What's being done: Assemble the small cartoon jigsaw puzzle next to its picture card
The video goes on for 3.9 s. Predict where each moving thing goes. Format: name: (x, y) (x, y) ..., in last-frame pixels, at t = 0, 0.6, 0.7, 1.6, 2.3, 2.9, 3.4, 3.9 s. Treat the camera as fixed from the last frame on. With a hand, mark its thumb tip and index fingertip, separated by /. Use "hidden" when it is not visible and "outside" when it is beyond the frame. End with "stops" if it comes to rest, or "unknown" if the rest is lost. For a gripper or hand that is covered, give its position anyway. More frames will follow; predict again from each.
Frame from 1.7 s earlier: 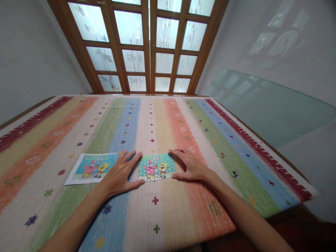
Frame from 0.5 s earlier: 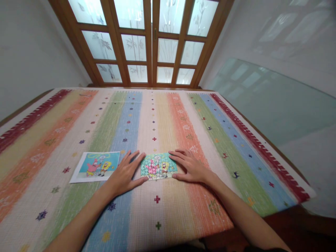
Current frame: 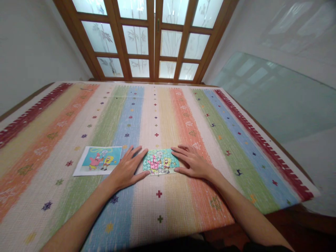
left hand: (148, 171)/(148, 149) (148, 171)/(148, 149) (148, 171)/(148, 149) (146, 168)/(149, 151) (144, 169)/(147, 156) stops

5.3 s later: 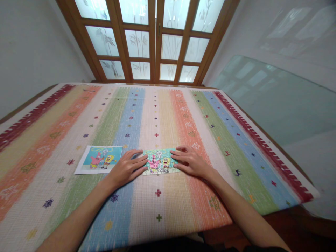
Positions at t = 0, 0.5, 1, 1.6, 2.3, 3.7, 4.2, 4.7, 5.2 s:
left hand: (145, 168)/(150, 162) (146, 167)/(152, 161) (147, 168)/(152, 163) (146, 168)/(150, 163) (146, 168)/(150, 163) (143, 168)/(147, 153) (145, 173)/(145, 151) (147, 173)/(147, 151) (150, 166)/(150, 147)
right hand: (175, 166)/(169, 158) (174, 166)/(169, 157) (174, 167)/(169, 159) (175, 166)/(169, 159) (176, 165)/(172, 159) (176, 166)/(171, 155) (176, 173)/(171, 150) (172, 171)/(169, 151) (170, 157)/(169, 151)

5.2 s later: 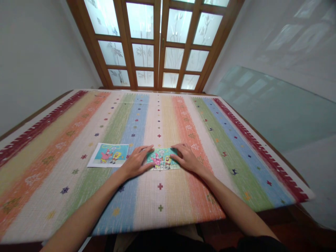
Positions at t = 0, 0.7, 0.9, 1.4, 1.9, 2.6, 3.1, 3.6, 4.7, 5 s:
cartoon picture card: (109, 155) (109, 155) (110, 156) (120, 147) (153, 134) (161, 137) stops
left hand: (153, 163)/(153, 146) (92, 147)/(93, 143) (96, 153)/(94, 155) (106, 145)/(102, 146) (139, 131)/(136, 132) (148, 136)/(147, 138) (149, 138)/(146, 139) (148, 136)/(148, 138) (147, 169)/(149, 149) (148, 169)/(149, 148)
right hand: (171, 156)/(170, 150) (177, 151)/(173, 150) (178, 150)/(174, 151) (174, 148)/(172, 149) (163, 136)/(164, 139) (170, 138)/(173, 141) (171, 140)/(173, 140) (174, 139)/(172, 141) (177, 170)/(173, 145) (177, 170)/(173, 145)

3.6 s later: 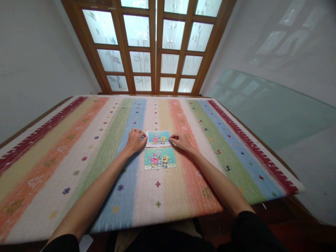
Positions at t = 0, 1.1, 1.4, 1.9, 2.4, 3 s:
left hand: (146, 138)/(146, 139) (146, 168)/(147, 149) (147, 168)/(147, 149) (147, 170)/(148, 148) (147, 169)/(148, 148) (149, 168)/(150, 150)
right hand: (171, 139)/(169, 141) (175, 168)/(170, 145) stops

